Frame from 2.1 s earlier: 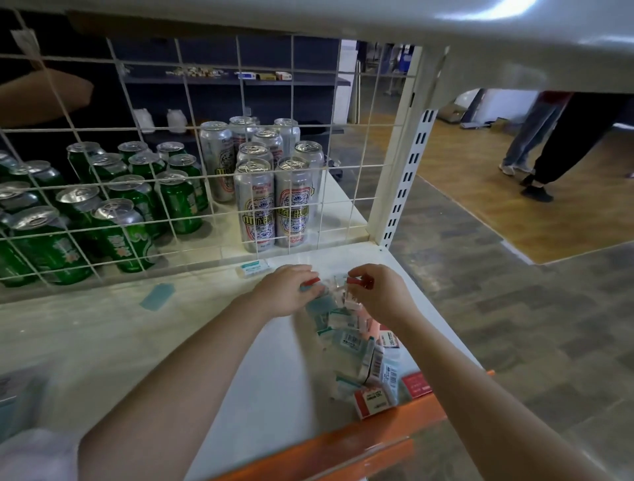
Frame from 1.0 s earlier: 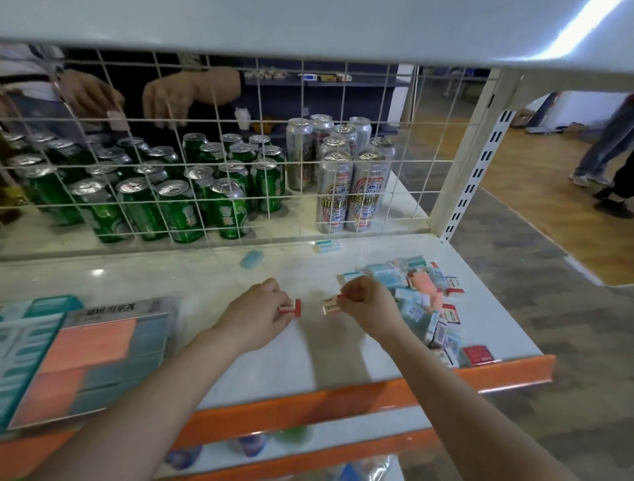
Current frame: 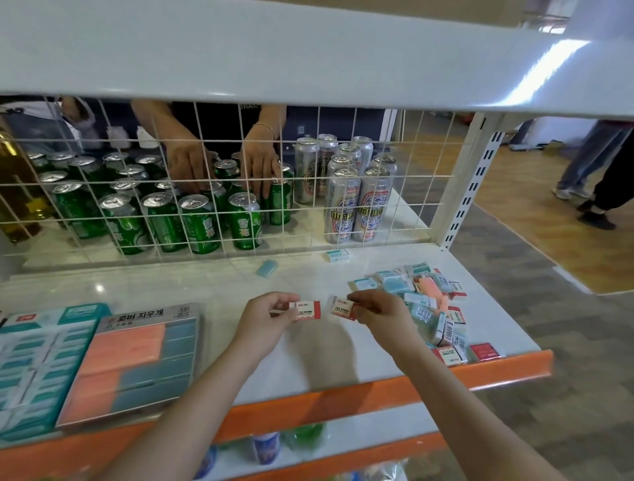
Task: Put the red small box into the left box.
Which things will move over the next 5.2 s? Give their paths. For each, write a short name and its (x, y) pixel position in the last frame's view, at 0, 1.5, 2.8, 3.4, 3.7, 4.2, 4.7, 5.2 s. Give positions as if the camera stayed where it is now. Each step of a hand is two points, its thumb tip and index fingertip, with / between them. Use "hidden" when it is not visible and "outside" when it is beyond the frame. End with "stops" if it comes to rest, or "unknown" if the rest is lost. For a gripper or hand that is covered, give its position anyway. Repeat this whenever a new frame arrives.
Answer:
small red and white eraser box: (306, 309) (220, 340) outside outside outside outside outside hidden
small red and white eraser box: (343, 308) (264, 333) outside outside outside outside outside hidden
left hand: (293, 312)/(300, 299) (216, 332)/(226, 319) outside outside outside outside (191, 326)/(200, 322) (329, 324)/(332, 306)
right hand: (359, 308)/(348, 297) (285, 323)/(275, 315) outside outside outside (42, 316)/(52, 295) (250, 325)/(251, 308) (389, 319)/(386, 303)

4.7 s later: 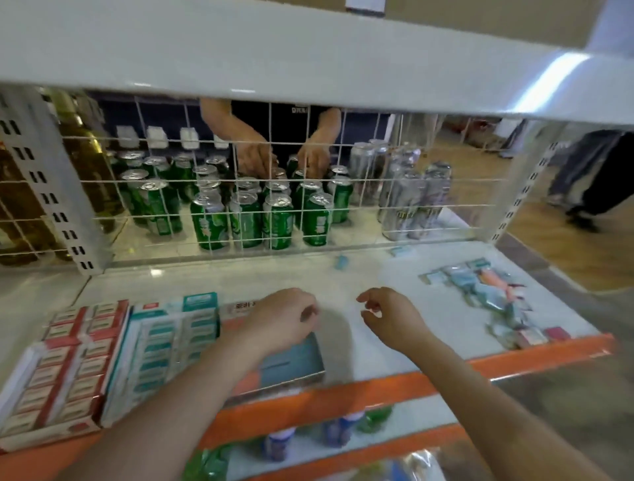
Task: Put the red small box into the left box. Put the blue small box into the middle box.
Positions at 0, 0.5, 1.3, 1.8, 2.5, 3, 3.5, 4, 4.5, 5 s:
small blue and white eraser box: (434, 278) (434, 278) (435, 276) (407, 282) (393, 302) (397, 307) (392, 307) (390, 320) (405, 300) (414, 313)
small blue and white eraser box: hidden hidden (489, 283) (469, 265) (443, 290) (448, 318) (443, 316) (445, 320) (449, 300) (456, 315)
left hand: (318, 311)/(319, 307) (424, 310)/(419, 295) (439, 277)/(426, 271) (402, 281)/(399, 277) (390, 304)/(383, 295) (397, 309)/(389, 302) (395, 306)/(388, 295) (393, 319)/(383, 305) (382, 297)/(384, 291) (388, 311)/(386, 303)
right hand: (364, 310)/(357, 296) (477, 306)/(467, 292) (483, 282)/(476, 283) (459, 270)/(456, 269) (440, 283)/(429, 279) (454, 327)/(449, 326) (438, 320)/(437, 307) (440, 326)/(439, 314) (455, 300)/(443, 290) (460, 309)/(444, 300)

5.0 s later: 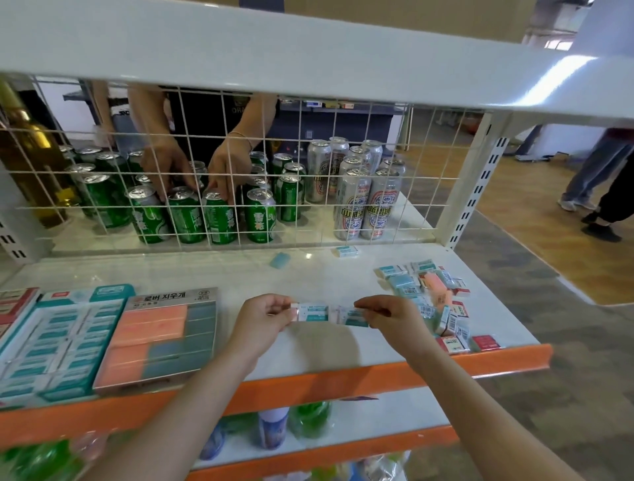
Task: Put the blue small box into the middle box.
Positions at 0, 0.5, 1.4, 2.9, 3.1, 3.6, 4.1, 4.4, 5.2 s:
small blue and white eraser box: (312, 312) (282, 310) (39, 309) (27, 304) (30, 304) (36, 305) hidden hidden hidden
small blue and white eraser box: (352, 316) (328, 312) (108, 306) (82, 300) (85, 301) (94, 304) hidden hidden hidden
small blue and white eraser box: hidden hidden hidden hidden hidden hidden hidden (454, 309) (462, 293)
left hand: (294, 309)/(295, 301) (266, 309)/(269, 301) (59, 304)/(67, 293) (72, 303)/(87, 284) (104, 294)/(114, 288) (256, 300)/(260, 299) (355, 317)/(355, 316) (386, 313)/(385, 310) (406, 300)/(406, 299)
right hand: (369, 310)/(356, 301) (346, 304)/(335, 297) (154, 300)/(144, 293) (104, 299)/(115, 284) (152, 291)/(159, 276) (313, 303)/(311, 292) (425, 314)/(420, 297) (444, 305)/(448, 294) (474, 282)/(467, 276)

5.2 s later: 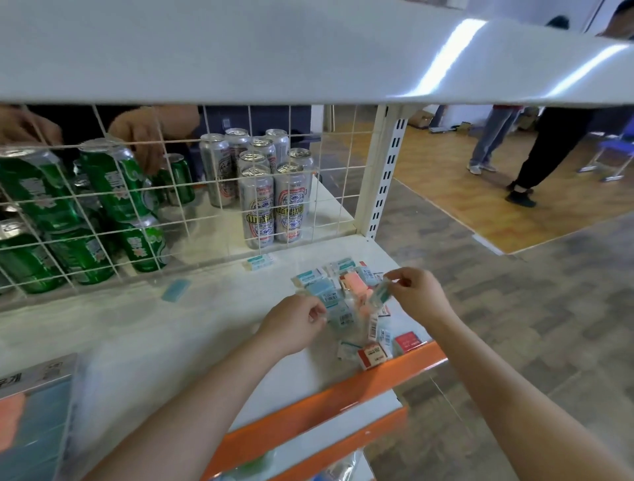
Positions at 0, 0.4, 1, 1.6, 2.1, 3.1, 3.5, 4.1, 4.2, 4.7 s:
small blue and white eraser box: (380, 294) (396, 301) (372, 299) (359, 306) (314, 320) (313, 335) (313, 339) (309, 344) (306, 343) (291, 337)
small blue and white eraser box: hidden hidden (328, 296) (316, 319) (255, 338) (256, 355) (238, 346) (248, 354) (244, 353) (224, 347)
left hand: (325, 313)/(325, 310) (349, 307)/(345, 306) (313, 311)/(320, 294) (309, 331)/(314, 315) (255, 342)/(245, 339) (252, 360)/(249, 344) (237, 332)/(237, 319) (234, 353)/(241, 345) (229, 349)/(234, 345) (204, 349)/(212, 336)
right hand: (390, 280)/(383, 274) (409, 287)/(404, 284) (380, 289)/(377, 285) (369, 296)/(364, 290) (320, 310)/(323, 304) (320, 322)/(321, 318) (323, 326)/(322, 322) (323, 337)/(321, 328) (321, 335)/(319, 328) (310, 330)/(302, 326)

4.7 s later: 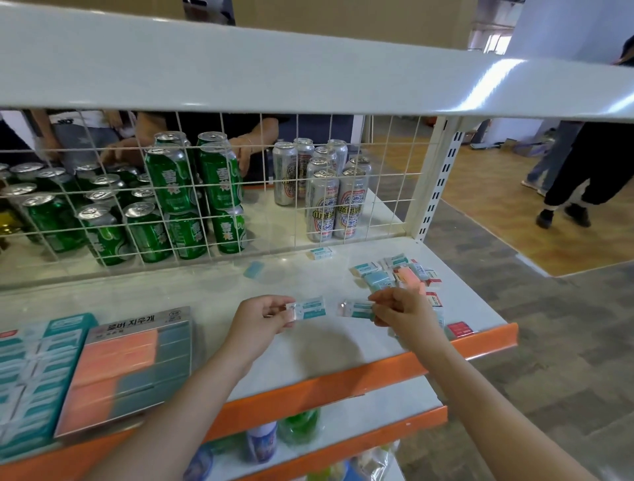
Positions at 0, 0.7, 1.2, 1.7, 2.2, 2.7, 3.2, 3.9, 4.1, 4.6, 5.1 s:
small blue and white eraser box: (359, 309) (323, 326) (227, 325) (102, 346) (51, 347) (52, 345) (61, 340) stops
small blue and white eraser box: (308, 309) (277, 331) (163, 335) (25, 368) outside (7, 358) (5, 356) stops
left hand: (290, 311)/(295, 302) (256, 336)/(263, 324) (139, 338)/(146, 329) outside/(5, 349) outside outside/(21, 341) (41, 344)/(59, 326) (269, 308)/(275, 302) (299, 301)/(300, 289) (324, 273)/(310, 247) (332, 268)/(321, 247)
right hand: (375, 306)/(369, 301) (342, 321)/(335, 317) (244, 319)/(236, 316) (119, 335)/(114, 332) (63, 339)/(66, 334) (54, 356)/(58, 352) (92, 326)/(93, 321) (325, 307)/(320, 298) (355, 295)/(352, 279) (367, 277)/(362, 267) (361, 280)/(360, 270)

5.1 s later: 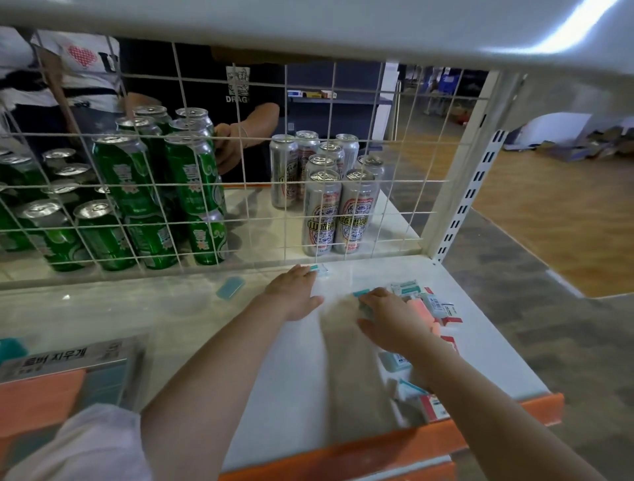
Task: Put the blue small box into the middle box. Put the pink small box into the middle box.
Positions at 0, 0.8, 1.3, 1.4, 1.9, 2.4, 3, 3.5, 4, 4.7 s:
small blue and white eraser box: (317, 270) (260, 334) (256, 351) (253, 352) (234, 361) (239, 343) (232, 365) (218, 368) (241, 359) (222, 356)
small blue and white eraser box: (364, 294) (319, 332) (322, 345) (324, 346) (326, 352) (305, 344) (308, 367) (295, 347) (300, 347) (287, 340)
left hand: (324, 293)/(315, 264) (271, 373)/(262, 345) (245, 361)/(267, 328) (247, 365)/(263, 329) (229, 359)/(223, 343) (209, 348)/(215, 337) (198, 366)/(209, 355) (189, 370)/(198, 361) (214, 368)/(220, 357) (191, 359)/(203, 353)
right hand: (358, 313)/(359, 298) (320, 352)/(313, 330) (326, 357)/(328, 346) (322, 358)/(329, 357) (336, 361)/(334, 347) (331, 349)/(312, 331) (332, 365)/(316, 351) (289, 351)/(271, 336) (316, 347)/(311, 334) (302, 341)/(292, 331)

